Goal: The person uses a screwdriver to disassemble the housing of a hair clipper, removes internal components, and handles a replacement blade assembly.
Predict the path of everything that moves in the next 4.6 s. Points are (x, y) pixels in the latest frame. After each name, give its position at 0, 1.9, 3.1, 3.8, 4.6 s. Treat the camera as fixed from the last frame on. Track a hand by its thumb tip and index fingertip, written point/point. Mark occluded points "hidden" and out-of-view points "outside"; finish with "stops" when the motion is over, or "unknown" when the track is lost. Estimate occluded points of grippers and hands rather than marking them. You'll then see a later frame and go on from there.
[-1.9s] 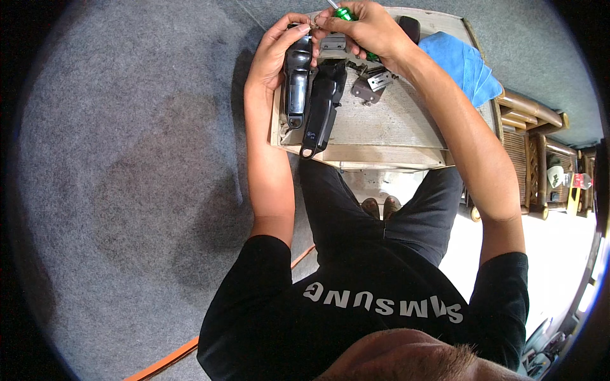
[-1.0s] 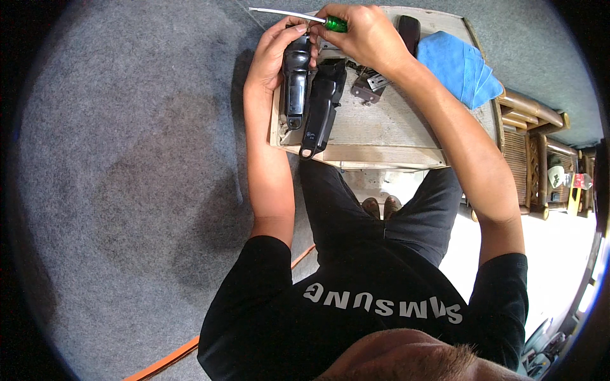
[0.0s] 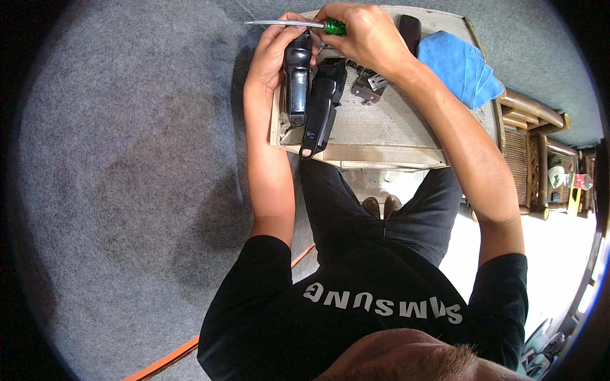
green-handled screwdriver: (326, 26) (316, 38) stops
left hand: (302, 27)/(309, 27) (296, 28)/(304, 28) (298, 32)/(303, 32) (299, 34)/(299, 36) (300, 33)/(297, 34)
right hand: (323, 38)/(322, 21) (315, 49)/(321, 26) stops

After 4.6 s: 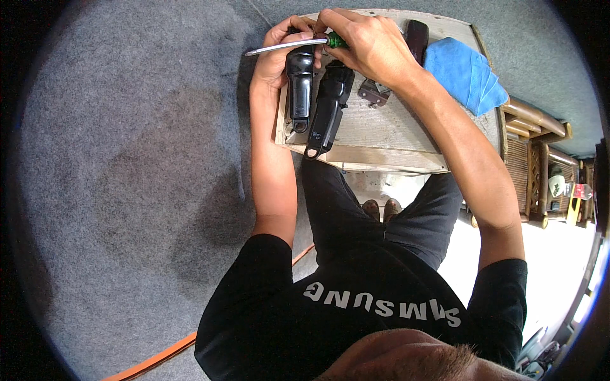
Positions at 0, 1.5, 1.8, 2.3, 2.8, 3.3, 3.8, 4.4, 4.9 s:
black hair clipper body: (301, 84) (289, 94) (296, 91) (313, 86) (313, 89) (317, 90) (313, 90) (312, 92) (344, 68)
green-handled screwdriver: (328, 41) (433, 105) (427, 107) (425, 107) (432, 101) (430, 99) (431, 98) (430, 96) (434, 92)
small metal wire spring: hidden (319, 28) (314, 27) (319, 26) (322, 31) (327, 32) (324, 31) (320, 28) (303, 20)
left hand: (310, 34)/(307, 35) (314, 29)/(320, 30) (306, 28)/(315, 30) (310, 28)/(315, 29) (311, 30)/(316, 32) (317, 33)/(322, 34) (316, 33)/(321, 34) (310, 29)/(316, 30) (291, 22)/(297, 18)
right hand: (327, 51)/(327, 27) (428, 108)/(433, 93) (424, 111)/(429, 96) (423, 111)/(428, 96) (426, 103)/(438, 94) (427, 105)/(433, 94) (425, 103)/(437, 93) (423, 102)/(434, 90) (428, 98)/(437, 86)

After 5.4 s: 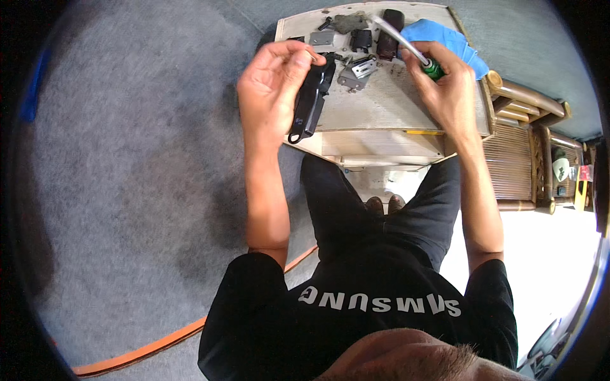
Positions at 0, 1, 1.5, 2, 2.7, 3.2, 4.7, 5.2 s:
black hair clipper with blue display: (314, 97) (314, 97) (314, 97) (319, 77) (319, 97) (332, 96) (322, 96) (323, 96)
green-handled screwdriver: (427, 64) (358, 115) (361, 113) (393, 71) (414, 64) (404, 73) (388, 86) (389, 81)
small metal wire spring: (314, 57) hidden hidden (351, 85) (369, 78) (357, 86) (346, 86) (350, 85)
left hand: (306, 55)/(307, 47) (315, 88)/(300, 74) (330, 88)/(303, 69) (326, 85)/(301, 67) (320, 83)/(323, 74) (322, 74)/(342, 63) (337, 86)/(338, 74) (334, 83)/(339, 69)
right hand: (406, 63)/(405, 51) (344, 126)/(347, 113) (343, 126)/(348, 112) (363, 82)/(354, 86) (383, 67)/(367, 72) (368, 77)/(358, 80) (354, 91)/(354, 82) (362, 89)/(361, 84)

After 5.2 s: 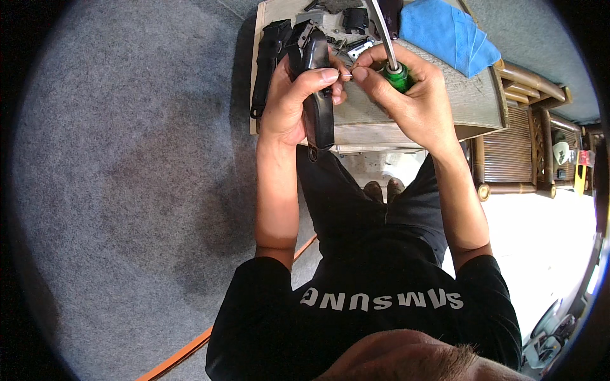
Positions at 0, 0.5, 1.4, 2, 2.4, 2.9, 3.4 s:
green-handled screwdriver: (394, 69) (395, 62) (397, 61) (471, 69) (442, 49) (422, 47) (418, 46)
small metal wire spring: (347, 73) (352, 76) (341, 68) (333, 65) (330, 65) (330, 69) hidden
left hand: (328, 72)/(332, 55) (337, 76)/(338, 59) (317, 73)/(324, 41) (316, 70)/(318, 54) (318, 70)/(321, 45) (316, 73)/(319, 51) unknown
right hand: (361, 78)/(360, 73) (365, 76)/(365, 73) (363, 74)/(358, 69) (427, 41)/(430, 78) (427, 51)/(438, 44) (403, 54)/(419, 45) (402, 54)/(412, 44)

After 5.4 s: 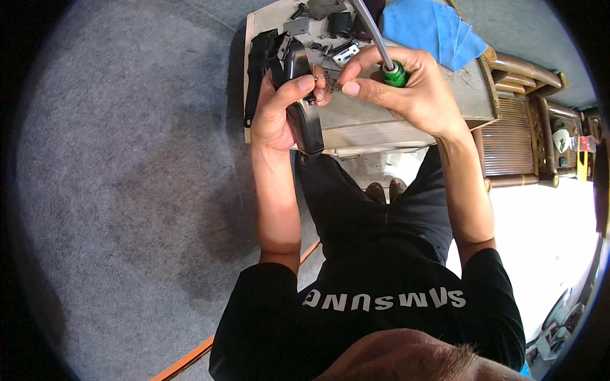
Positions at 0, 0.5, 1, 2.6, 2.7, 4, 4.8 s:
black hair clipper with blue display: (299, 97) (302, 98) (305, 96) (310, 96) (310, 95) (335, 116) (335, 115)
green-handled screwdriver: (391, 69) (389, 72) (393, 62) (400, 66) (403, 63) (371, 90) (381, 86)
small metal wire spring: (322, 81) (328, 87) (337, 82) (343, 75) (346, 74) hidden hidden
left hand: (304, 79)/(308, 61) (311, 82)/(314, 64) (322, 81)/(324, 67) (332, 81)/(329, 71) (332, 80)/(329, 71) (340, 74)/(343, 75) (325, 84)/(344, 74)
right hand: (350, 91)/(349, 80) (349, 95)/(342, 84) (351, 79)/(347, 73) (356, 78)/(352, 72) (359, 75)/(355, 69) (360, 89)/(358, 68) (350, 98)/(352, 85)

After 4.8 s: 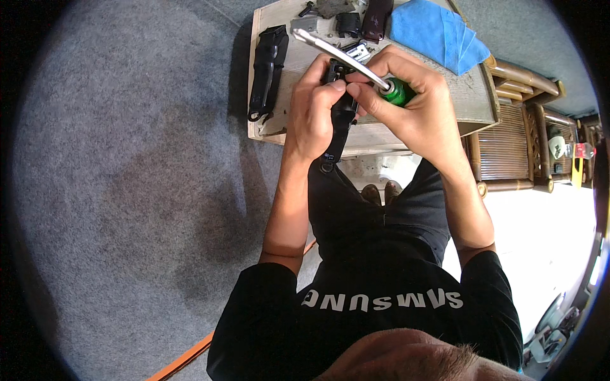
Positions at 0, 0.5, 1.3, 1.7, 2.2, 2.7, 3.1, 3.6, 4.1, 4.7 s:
black hair clipper with blue display: (341, 114) (341, 116) (342, 117) (345, 117) (344, 117) (342, 112) (342, 113) (345, 113) (344, 114) (313, 111)
green-handled screwdriver: (388, 88) (392, 87) (392, 99) (396, 79) (397, 68) (393, 56) (390, 56) (378, 49) (379, 54) (392, 55)
left hand: (333, 83)/(352, 74) (328, 71)/(350, 82) (334, 70)/(344, 78) (340, 65)/(348, 85) (331, 66)/(350, 81) (325, 66)/(351, 83) (332, 62)/(357, 72) (335, 62)/(355, 74) (330, 67)/(353, 79) (268, 67)/(324, 78)
right hand: (357, 98)/(360, 85) (364, 92)/(364, 82) (365, 104)/(364, 91) (362, 81)/(365, 81) (361, 79)/(364, 67) (357, 68)/(360, 65) (360, 72)/(355, 64) (357, 66)/(356, 65) (363, 75)/(356, 69) (376, 75)/(364, 66)

